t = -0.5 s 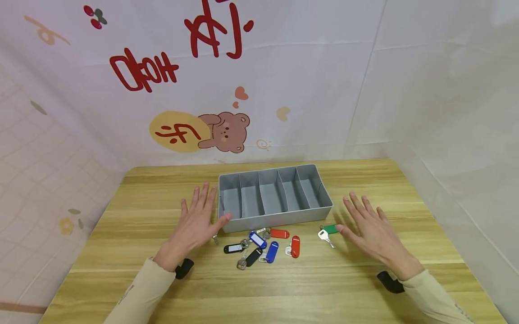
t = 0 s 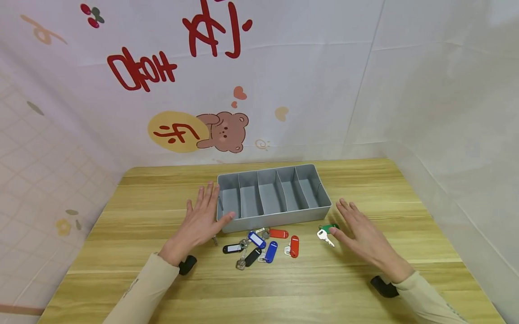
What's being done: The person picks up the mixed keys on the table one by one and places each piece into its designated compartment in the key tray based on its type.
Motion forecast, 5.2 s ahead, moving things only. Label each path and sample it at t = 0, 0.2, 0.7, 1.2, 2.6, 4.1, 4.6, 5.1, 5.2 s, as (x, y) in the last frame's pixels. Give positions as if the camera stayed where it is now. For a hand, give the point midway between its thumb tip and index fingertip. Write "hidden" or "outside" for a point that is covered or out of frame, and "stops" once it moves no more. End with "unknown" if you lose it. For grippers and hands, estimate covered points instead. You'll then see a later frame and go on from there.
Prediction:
key with green tag: (327, 230) (327, 230) (327, 230) (329, 230) (328, 233) (331, 198) (321, 188) (313, 192) (313, 192)
right hand: (336, 218) (336, 217) (331, 222) (323, 230) (323, 233) (338, 192) (326, 183) (319, 184) (318, 184)

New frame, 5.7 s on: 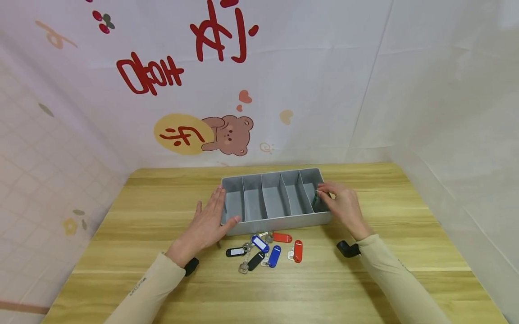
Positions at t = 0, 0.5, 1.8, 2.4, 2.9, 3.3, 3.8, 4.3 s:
right hand: (320, 191) (323, 186) (310, 231) (294, 256) (295, 261) (297, 262) (300, 255) (301, 250)

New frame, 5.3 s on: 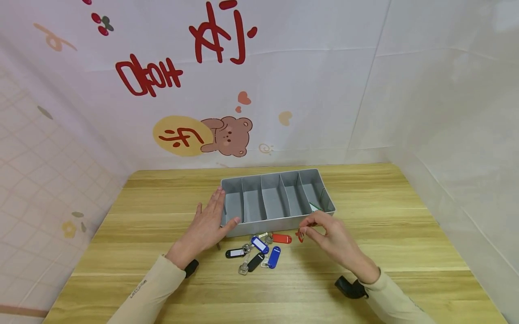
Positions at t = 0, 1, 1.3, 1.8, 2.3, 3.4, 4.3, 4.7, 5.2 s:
key with red tag: (301, 235) (304, 217) (305, 209) (301, 203) (298, 201) (290, 196) stops
right hand: (302, 232) (307, 210) (307, 202) (303, 194) (299, 194) (303, 188) (322, 197) (322, 197) unknown

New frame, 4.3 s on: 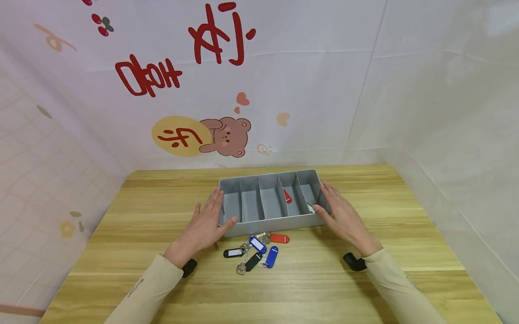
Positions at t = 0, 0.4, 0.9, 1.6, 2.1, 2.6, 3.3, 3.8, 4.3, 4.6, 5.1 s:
key with yellow tag: hidden (209, 238) (209, 238) (209, 238) (206, 234) (208, 233) (207, 236) (199, 233) (212, 232) (211, 229) (215, 225)

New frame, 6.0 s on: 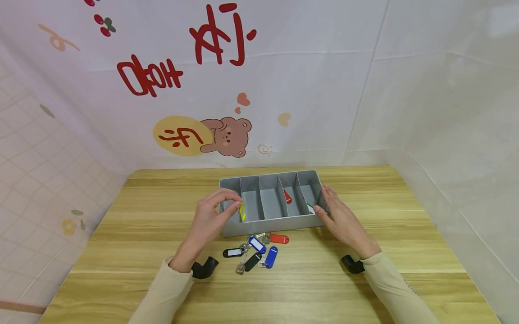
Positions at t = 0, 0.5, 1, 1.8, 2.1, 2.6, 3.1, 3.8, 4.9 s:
key with yellow tag: (242, 212) (259, 207) (268, 205) (274, 206) (271, 208) stops
left hand: (241, 205) (260, 200) (269, 199) (277, 200) (274, 202) (275, 197) (266, 204) (264, 228) (269, 257)

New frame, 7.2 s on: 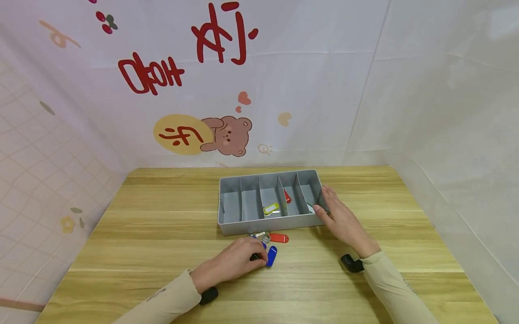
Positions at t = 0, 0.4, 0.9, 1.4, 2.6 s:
key with blue tag: (271, 257) (270, 257) (263, 248) (258, 237) (255, 210)
left hand: (268, 265) (267, 259) (263, 246) (258, 233) (254, 205)

